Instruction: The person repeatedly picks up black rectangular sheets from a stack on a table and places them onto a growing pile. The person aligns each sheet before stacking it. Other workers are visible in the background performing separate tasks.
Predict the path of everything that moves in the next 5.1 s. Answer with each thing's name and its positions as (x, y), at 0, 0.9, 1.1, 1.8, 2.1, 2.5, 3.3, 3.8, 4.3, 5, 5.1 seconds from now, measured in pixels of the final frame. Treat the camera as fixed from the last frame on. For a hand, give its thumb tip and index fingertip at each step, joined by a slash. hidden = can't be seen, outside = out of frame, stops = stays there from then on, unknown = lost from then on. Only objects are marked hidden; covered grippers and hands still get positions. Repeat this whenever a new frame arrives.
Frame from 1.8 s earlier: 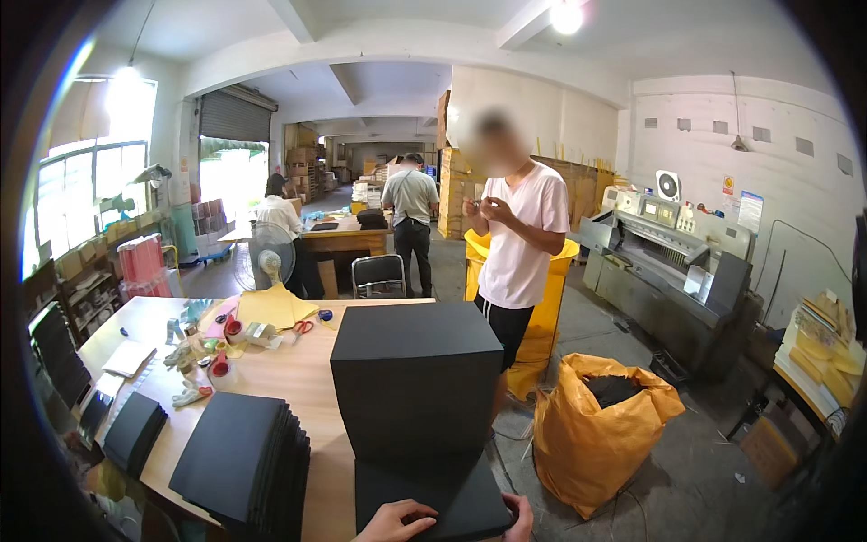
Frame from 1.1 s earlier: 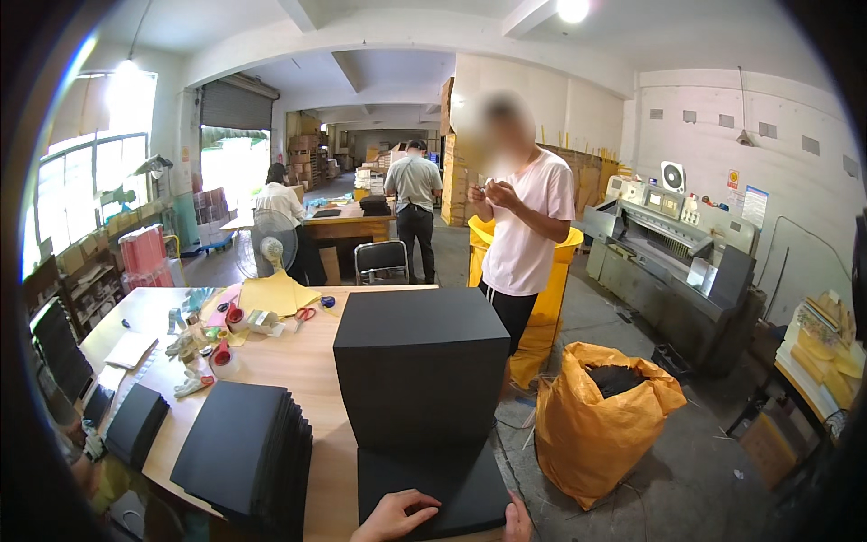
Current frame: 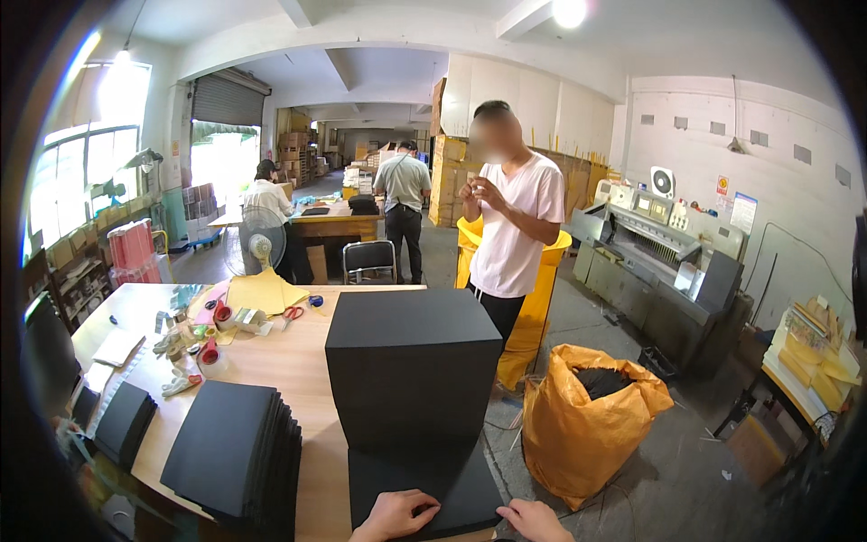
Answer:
left hand: (439, 510)/(438, 506) (433, 507)/(436, 502) (437, 511)/(437, 501) (437, 516)/(437, 493) (441, 520)/(442, 499) (440, 513)/(441, 492) (438, 502)/(445, 484) (442, 524)/(441, 498) (447, 531)/(464, 511) (405, 526)/(416, 505) (361, 526)/(367, 508)
right hand: (502, 511)/(512, 513) (479, 484)/(500, 496) (481, 477)/(493, 492) (486, 470)/(491, 490) (484, 471)/(491, 490) (486, 472)/(492, 491) (486, 476)/(492, 493) (497, 474)/(497, 494) (450, 541)/(448, 524) (448, 537)/(452, 515) (448, 537)/(455, 519)

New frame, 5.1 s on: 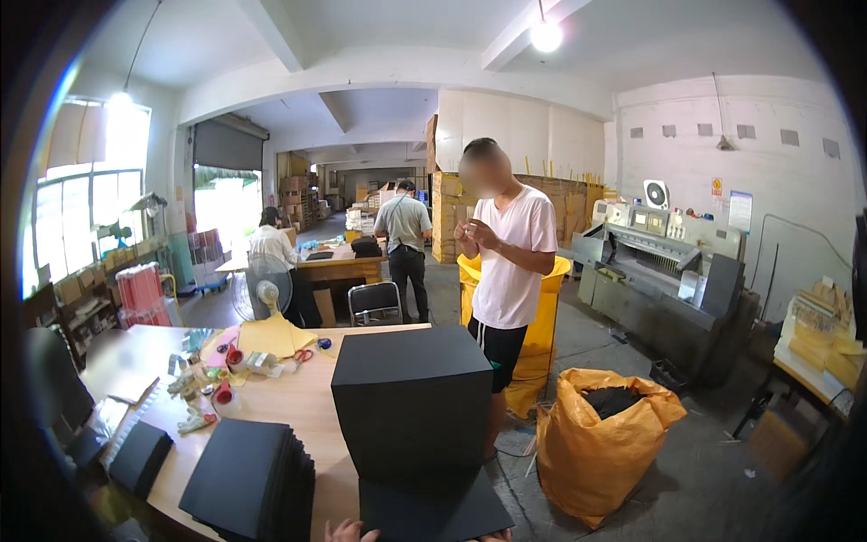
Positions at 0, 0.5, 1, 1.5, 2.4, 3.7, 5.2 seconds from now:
bunch of black sheets: (433, 508) (445, 519) (418, 537) (217, 462) (232, 465) stops
left hand: outside/(374, 531) outside outside (208, 503)/(213, 499) (215, 498)/(231, 524) outside/(365, 535) outside/(362, 537)
right hand: outside/(462, 541) outside outside outside/(453, 532) (581, 463)/(539, 460) (541, 481)/(516, 483) (505, 520)/(497, 511)

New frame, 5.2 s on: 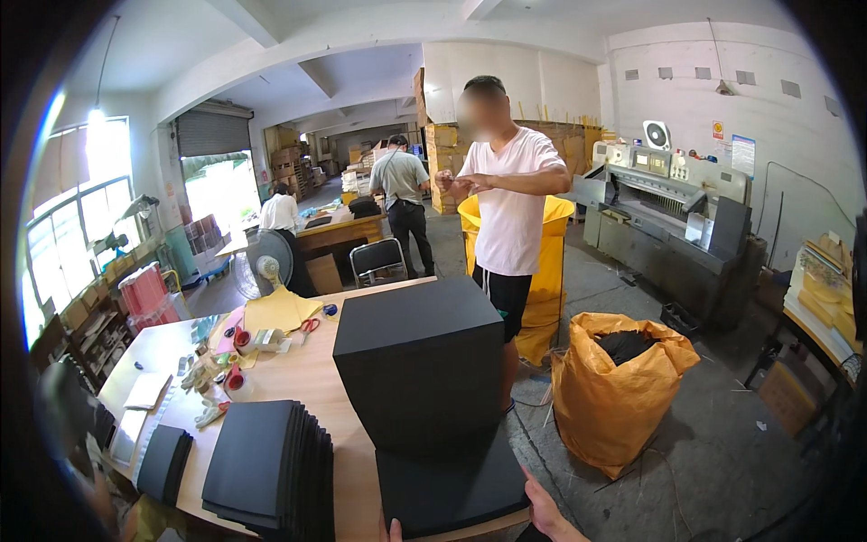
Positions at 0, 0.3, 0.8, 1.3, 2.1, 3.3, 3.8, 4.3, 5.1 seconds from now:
left hand: (392, 518)/(386, 508) (390, 519)/(382, 507) (391, 520)/(382, 506) (468, 502)/(468, 496) (464, 496)/(468, 491) (456, 487)/(468, 481) (465, 488)/(474, 480) (461, 492)/(471, 485) (471, 501)/(469, 486)
right hand: (528, 480)/(520, 469) (522, 485)/(519, 471) (525, 487)/(520, 472) (531, 491)/(536, 488) (511, 461)/(523, 479) (501, 461)/(518, 479) (508, 468)/(517, 466) (507, 463)/(517, 471) (500, 458)/(516, 475)

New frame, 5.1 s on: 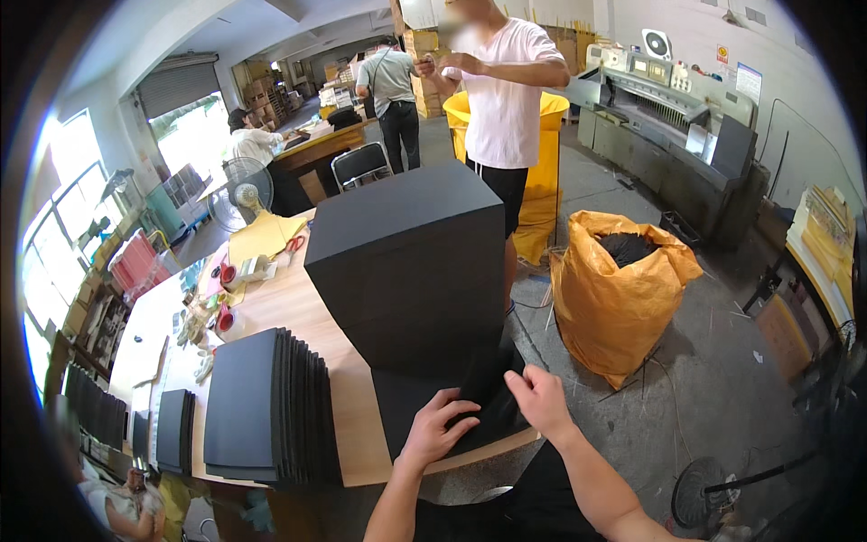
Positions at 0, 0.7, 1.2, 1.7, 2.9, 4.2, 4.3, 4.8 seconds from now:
bunch of black sheets: (446, 398) (446, 395) (444, 395) (445, 394) (453, 394) (250, 413) (214, 402) (237, 409)
left hand: (479, 423)/(475, 406) (480, 436)/(472, 410) (485, 436)/(477, 407) (482, 434)/(475, 404) (488, 449)/(497, 422) (272, 499)/(260, 475) (237, 478)/(234, 460) (231, 463)/(253, 468)
right hand: (508, 372)/(526, 391) (518, 371)/(525, 396) (516, 368)/(520, 390) (527, 368)/(526, 395) (487, 449)/(481, 429) (488, 446)/(486, 423) (488, 445)/(485, 421) (502, 441)/(504, 416)

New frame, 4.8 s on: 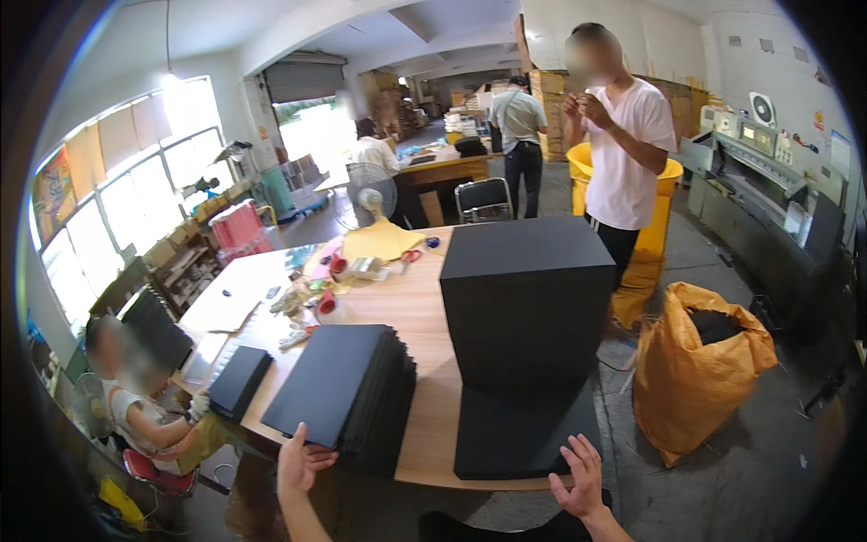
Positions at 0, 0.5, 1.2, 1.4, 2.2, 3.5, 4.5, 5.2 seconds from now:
bunch of black sheets: (524, 431) (524, 431) (524, 425) (524, 423) (523, 423) (525, 424) (536, 449) (323, 374)
left hand: (298, 425)/(316, 437) (537, 451)/(537, 448) (542, 466)/(543, 441) (540, 466)/(542, 440) (542, 465)/(545, 435) (539, 464)/(544, 436) (466, 487)/(471, 488) (298, 413)/(304, 410)
right hand: (556, 476)/(565, 453) (597, 456)/(606, 464) (585, 420)/(592, 439) (588, 418)/(593, 438) (589, 417)/(591, 437) (593, 431)/(597, 446) (540, 484)/(546, 463) (544, 478)/(547, 455)

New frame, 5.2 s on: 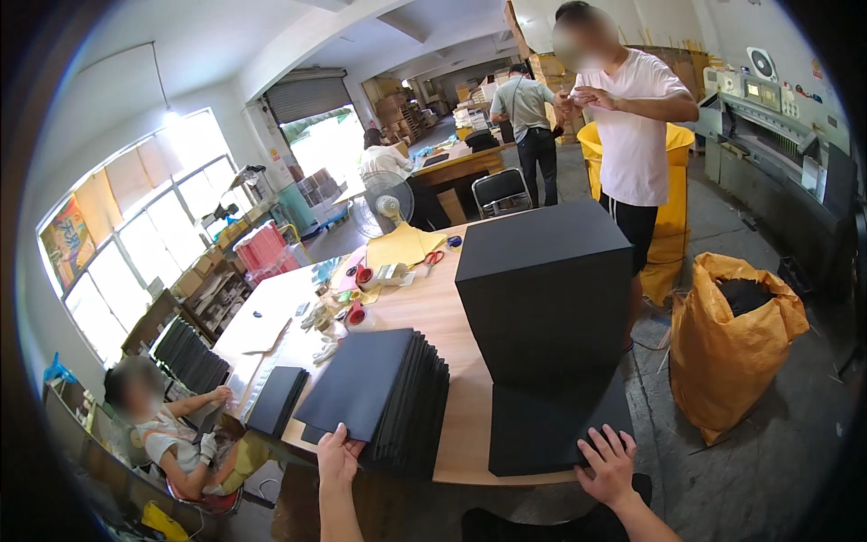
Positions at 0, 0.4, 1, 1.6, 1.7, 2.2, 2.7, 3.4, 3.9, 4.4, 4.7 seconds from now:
bunch of black sheets: (557, 425) (557, 425) (557, 425) (556, 419) (556, 418) (555, 418) (556, 416) (555, 415) (556, 418) (559, 427) (567, 445)
left hand: (334, 423)/(340, 419) (326, 421)/(344, 430) (571, 441)/(573, 434) (574, 455)/(572, 432) (572, 457)/(571, 432) (574, 454)/(576, 426) (572, 450)/(573, 423) (572, 459)/(578, 430) (572, 458)/(580, 431) (482, 473)/(493, 462) (507, 490)/(506, 485)
right hand: (580, 469)/(582, 446) (592, 467)/(598, 444) (627, 444)/(642, 453) (619, 405)/(625, 424) (620, 404)/(625, 423) (616, 403)/(621, 424) (613, 406)/(617, 428) (615, 406)/(618, 426) (585, 469)/(593, 454) (573, 480)/(578, 460) (577, 477)/(583, 455)

